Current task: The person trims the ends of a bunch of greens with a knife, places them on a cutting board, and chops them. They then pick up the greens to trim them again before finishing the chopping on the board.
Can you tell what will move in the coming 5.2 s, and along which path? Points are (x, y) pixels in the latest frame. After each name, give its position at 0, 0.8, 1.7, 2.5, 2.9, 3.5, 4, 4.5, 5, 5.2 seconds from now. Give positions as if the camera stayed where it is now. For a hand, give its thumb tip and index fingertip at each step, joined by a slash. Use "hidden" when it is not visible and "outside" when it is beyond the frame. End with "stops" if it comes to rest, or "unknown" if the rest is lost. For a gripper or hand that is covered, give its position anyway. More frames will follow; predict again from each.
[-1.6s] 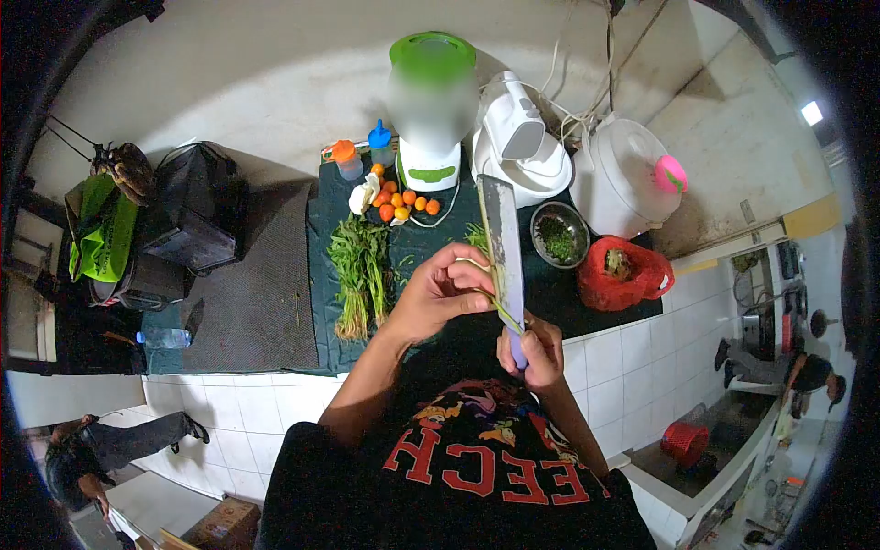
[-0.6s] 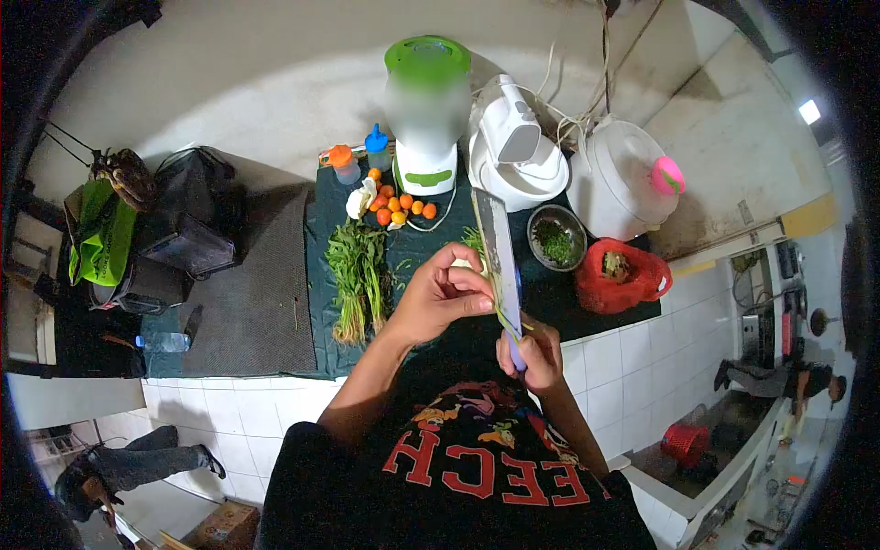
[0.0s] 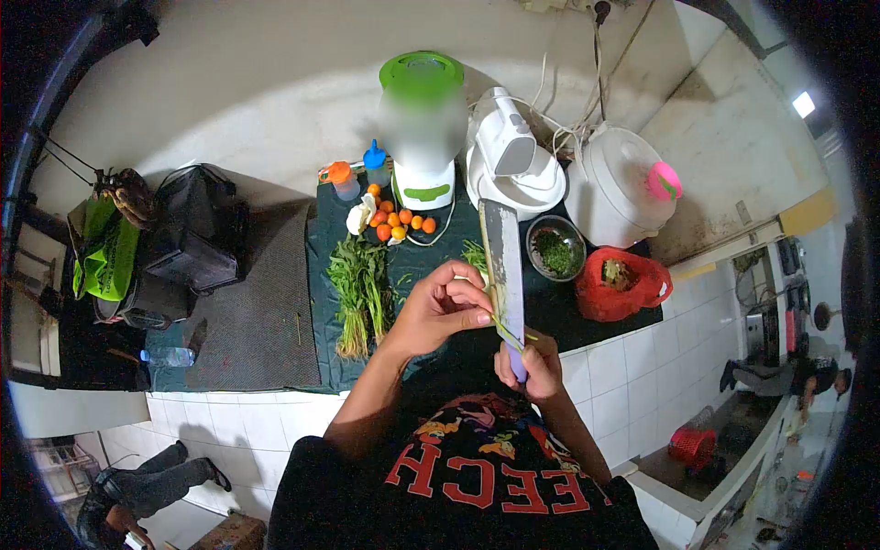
large knife with purple handle: (507, 286) (497, 287) (533, 275) (491, 337) (488, 339) (494, 338) (493, 327) (487, 328) (486, 314) (483, 306)
thin green vegetable stalks: (495, 312) (487, 318) (460, 294) stops
left hand: (487, 316)/(479, 281) (478, 313)/(472, 282) (453, 295)/(447, 272) (448, 301)/(449, 292) (450, 291)/(456, 283) (456, 300)/(464, 284) (460, 305)/(473, 285) stops
right hand: (532, 346)/(492, 309) (520, 345)/(485, 321) (551, 314)/(519, 312) (508, 366)/(503, 358) (506, 369)/(504, 363) (505, 356)/(507, 347) (501, 356)/(501, 339) (491, 354)/(494, 335) (491, 340)/(492, 321) (487, 346)/(489, 328)

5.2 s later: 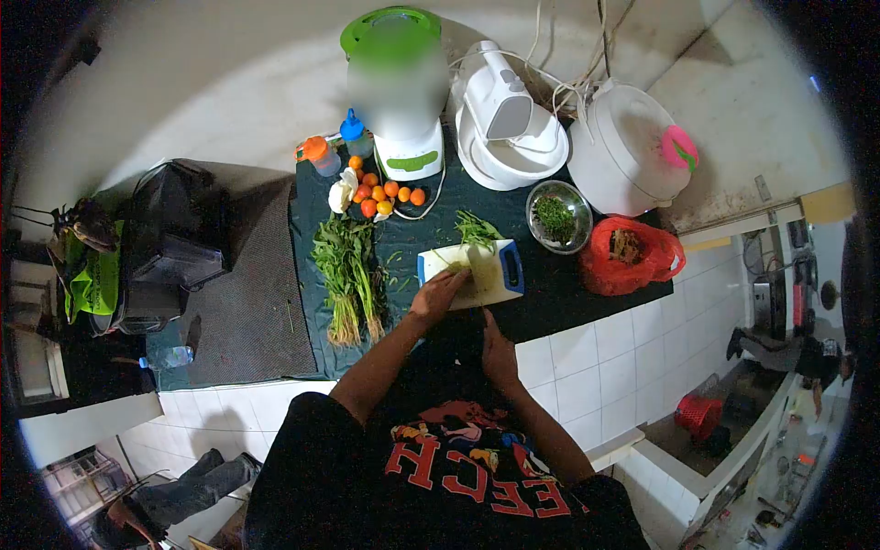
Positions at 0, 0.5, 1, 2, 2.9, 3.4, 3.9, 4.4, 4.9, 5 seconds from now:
right hand: (486, 328)/(487, 309) (483, 322)/(485, 302) (482, 319)/(484, 299) (481, 319)/(484, 299) (480, 316)/(482, 297) (477, 317)/(479, 299) (477, 314)/(480, 294) (475, 309)/(478, 289) (478, 310)/(479, 295) (477, 314)/(479, 299)

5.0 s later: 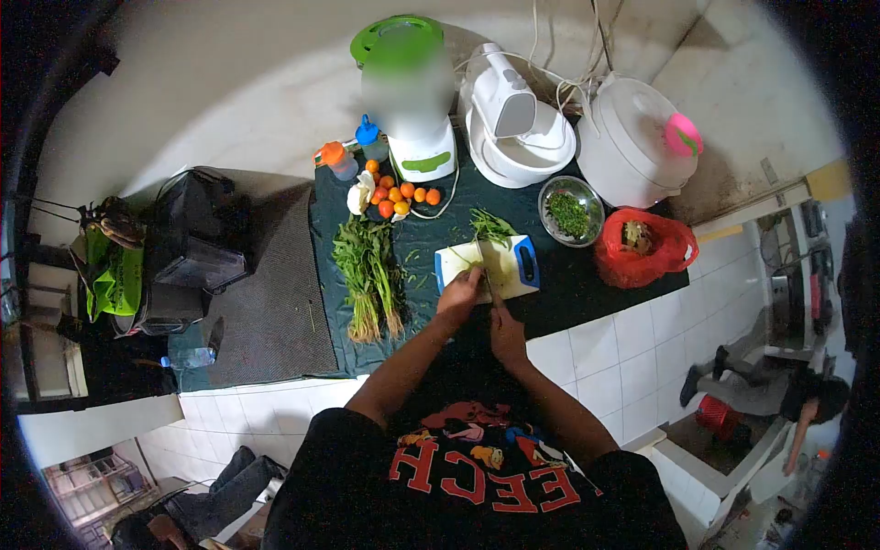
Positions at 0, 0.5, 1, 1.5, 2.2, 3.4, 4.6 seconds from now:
left hand: (476, 282)/(479, 266) (487, 281)/(484, 262) (493, 276)/(485, 260) stops
right hand: (493, 307)/(495, 292) (505, 304)/(504, 292) (509, 299)/(506, 286) (510, 296)/(507, 280) (506, 306)/(507, 290) (503, 299)/(503, 282) (501, 300)/(501, 284)

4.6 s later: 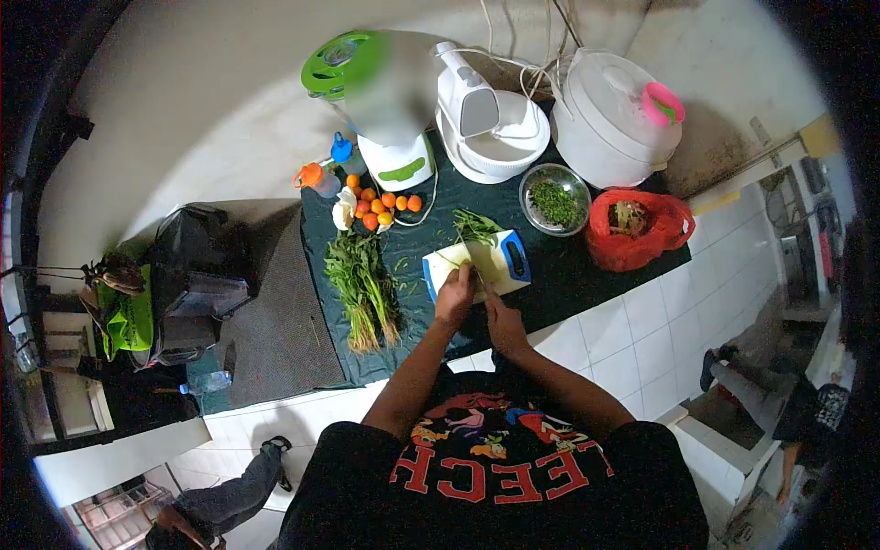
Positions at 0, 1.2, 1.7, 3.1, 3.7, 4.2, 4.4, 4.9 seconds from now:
left hand: (474, 273)/(470, 263) (475, 277)/(470, 265) (474, 275)/(468, 262) (472, 271)/(464, 257) (470, 271)/(459, 259) (446, 264)/(450, 253) (443, 262)/(448, 255) (455, 266)/(454, 258)
right hand: (488, 300)/(488, 283) (485, 286)/(485, 270) (487, 292)/(486, 277) (481, 285)/(481, 271) (484, 293)/(484, 277) (494, 293)/(493, 276) (497, 315)/(496, 301) (505, 309)/(503, 292)

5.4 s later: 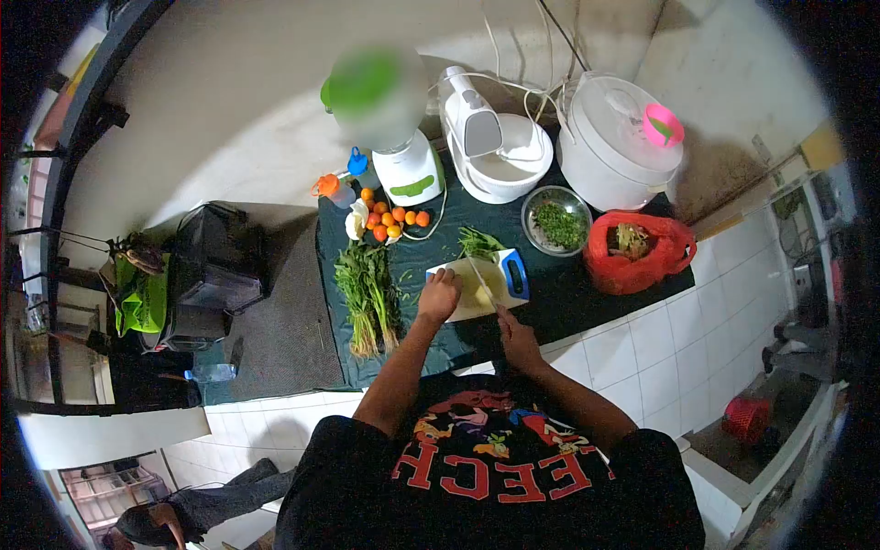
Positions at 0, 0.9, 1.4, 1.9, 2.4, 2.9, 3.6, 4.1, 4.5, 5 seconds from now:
large knife with purple handle: (487, 289) (479, 293) (482, 289) (482, 282) (480, 289) (477, 283) (467, 274) stops
right hand: (500, 317)/(499, 299) (494, 322)/(493, 306) (496, 323)/(497, 307) (493, 309)/(492, 296) (491, 318)/(491, 301) (485, 312)/(486, 299) (480, 301)/(481, 288) (477, 299)/(478, 287) stops

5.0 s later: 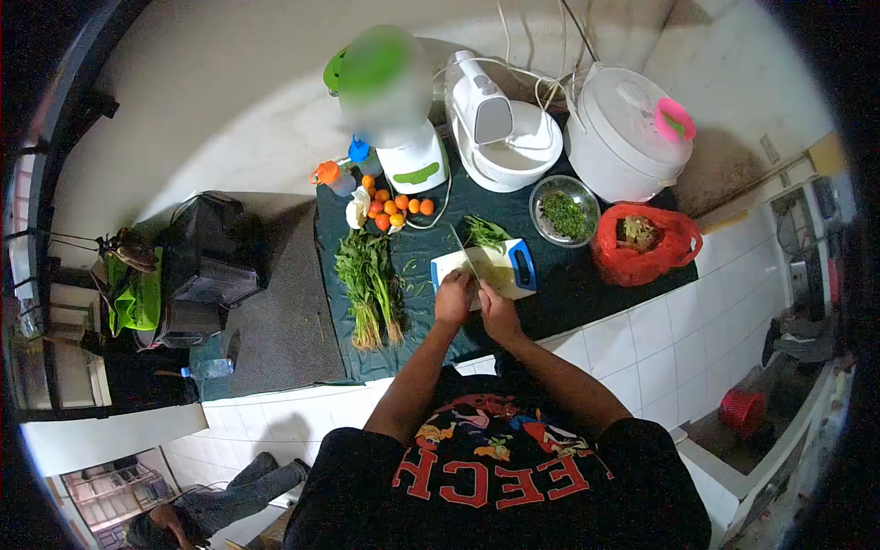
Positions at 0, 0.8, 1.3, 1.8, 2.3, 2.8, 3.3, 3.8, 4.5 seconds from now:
left hand: (472, 278)/(469, 275) (468, 284)/(469, 273) (465, 283)/(469, 270) (467, 282)/(468, 274) (466, 280)/(467, 268) (466, 285)/(468, 276) (463, 285)/(468, 274) (462, 284)/(466, 272) (461, 293)/(466, 280)

